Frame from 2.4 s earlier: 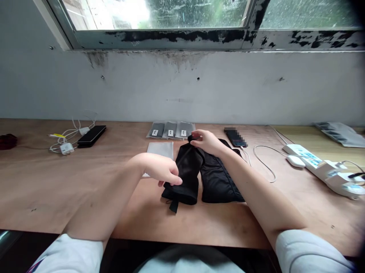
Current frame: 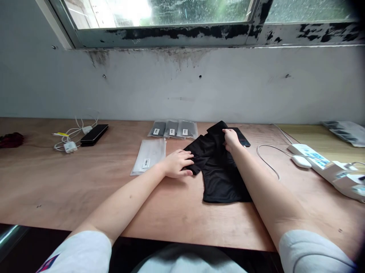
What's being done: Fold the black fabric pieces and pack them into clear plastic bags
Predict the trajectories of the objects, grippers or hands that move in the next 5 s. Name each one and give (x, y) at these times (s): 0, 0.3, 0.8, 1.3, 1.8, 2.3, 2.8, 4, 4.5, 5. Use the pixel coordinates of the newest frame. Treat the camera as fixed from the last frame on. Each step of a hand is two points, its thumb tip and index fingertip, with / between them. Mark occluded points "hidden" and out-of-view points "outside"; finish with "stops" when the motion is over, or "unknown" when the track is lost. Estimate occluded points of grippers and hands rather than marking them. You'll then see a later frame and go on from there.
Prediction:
black fabric piece: (205, 147) (198, 144) (183, 148) (189, 147) (187, 142) (182, 144) (186, 144) (185, 150) (189, 145) (189, 145)
clear plastic bag with label: (150, 156) (150, 156) (150, 156) (150, 156) (150, 156) (150, 156) (150, 156) (150, 156) (160, 161) hidden
left hand: (192, 173)/(195, 165) (181, 153)/(180, 151) (176, 145)/(177, 137) (182, 154)/(182, 145) (184, 155)/(185, 144) (180, 150)/(186, 147) (181, 151)/(184, 148) (185, 157)/(183, 144) (171, 142)/(169, 143) unknown
right hand: (222, 130)/(223, 130) (217, 131)/(221, 134) (188, 148)/(188, 146) (195, 144)/(201, 144) (191, 142)/(193, 140) (189, 151)/(187, 139) (191, 147)/(190, 137) (186, 148)/(188, 149) (192, 142)/(190, 141) (191, 144)/(189, 143)

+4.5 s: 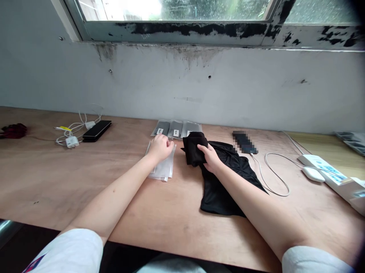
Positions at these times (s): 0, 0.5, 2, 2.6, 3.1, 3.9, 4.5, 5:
black fabric piece: (194, 148) (194, 149) (195, 172) (187, 157) (186, 162) (180, 160) stops
clear plastic bag with label: (163, 163) hidden (177, 168) (178, 164) (180, 164) (176, 161) (178, 161) (178, 165)
right hand: (197, 146)/(195, 144) (196, 147)/(193, 146) (184, 163)/(186, 162) (185, 159)/(185, 153) (188, 153)/(188, 154) (189, 147)/(190, 154) (188, 157)/(189, 155) (193, 156)/(196, 151)

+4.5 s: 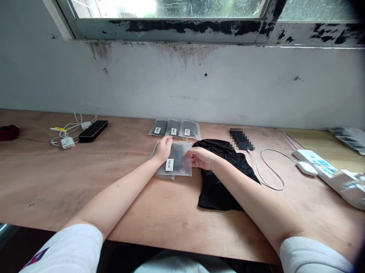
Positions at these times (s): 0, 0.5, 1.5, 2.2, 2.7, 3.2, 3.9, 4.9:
left hand: (170, 139)/(173, 138) (188, 160)/(186, 148) (186, 158)/(188, 149) (184, 157)/(187, 149) (185, 157)/(188, 150) (183, 156)/(186, 148) (183, 155)/(184, 148) (164, 138)/(167, 138)
right hand: (185, 154)/(186, 153) (190, 153)/(193, 149) (188, 152)/(188, 150) (185, 164)/(189, 163) (189, 176)/(188, 173) (185, 163)/(184, 154) (185, 172)/(181, 147) (176, 187)/(169, 156)

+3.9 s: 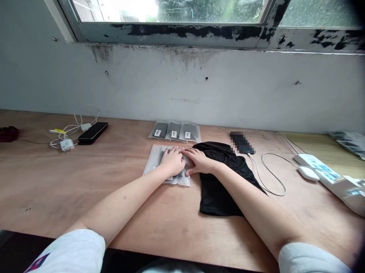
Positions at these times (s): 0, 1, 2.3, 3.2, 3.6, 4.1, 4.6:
black fabric piece: (176, 167) (173, 164) (205, 122) (203, 132) stops
black fabric piece: (226, 180) (226, 180) (226, 180) (223, 186) (207, 187) (213, 183) (197, 188)
clear plastic bag with label: (175, 168) (172, 165) (205, 122) (203, 133) stops
left hand: (183, 159)/(184, 151) (164, 141)/(167, 141) (170, 145)/(172, 147) (181, 157)/(177, 146) (185, 157)/(188, 151) (205, 211)/(208, 187) (219, 202)/(221, 184)
right hand: (185, 177)/(181, 151) (175, 192)/(169, 160) (211, 132)/(211, 127) (190, 161)/(198, 161) (195, 147)/(194, 149) (219, 162)/(211, 148) (196, 153)/(195, 148)

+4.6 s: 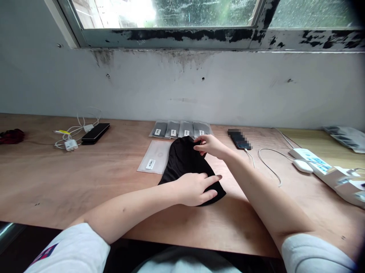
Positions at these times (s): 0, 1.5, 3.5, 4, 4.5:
black fabric piece: (190, 165) (197, 169) (205, 147) (201, 148) (189, 150)
left hand: (216, 192)/(218, 177) (212, 186)/(207, 165) (185, 155)/(185, 152) (179, 149)/(179, 141) (186, 159)/(188, 147)
right hand: (195, 149)/(194, 144) (199, 143)/(203, 147) unknown

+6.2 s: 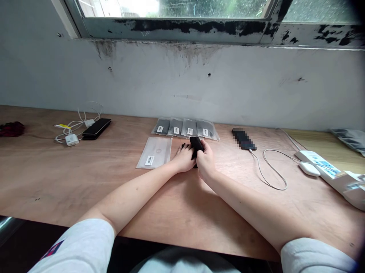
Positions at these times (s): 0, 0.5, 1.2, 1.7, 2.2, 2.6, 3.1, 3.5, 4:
black fabric piece: (195, 149) (188, 150) (191, 156) (183, 163) (185, 162) (194, 168) (195, 155) (197, 159) (199, 166)
clear plastic bag with label: (155, 152) (158, 154) (163, 156) (163, 154) (165, 153) (167, 154) (170, 156) (174, 156) (180, 158)
left hand: (196, 156)/(198, 148) (178, 142)/(176, 137) (178, 150)/(175, 151) (179, 150)/(182, 148) (183, 147)/(188, 147) (185, 149)/(189, 147) (189, 151)/(192, 150) (186, 145)/(188, 147) (195, 150)/(195, 155)
right hand: (198, 152)/(199, 137) (177, 161)/(180, 148) (192, 162)/(184, 148) (186, 174)/(176, 158) (186, 156)/(181, 150) (188, 163)/(190, 160) (193, 146)/(191, 142) (192, 152)/(188, 149) (192, 155)/(189, 154)

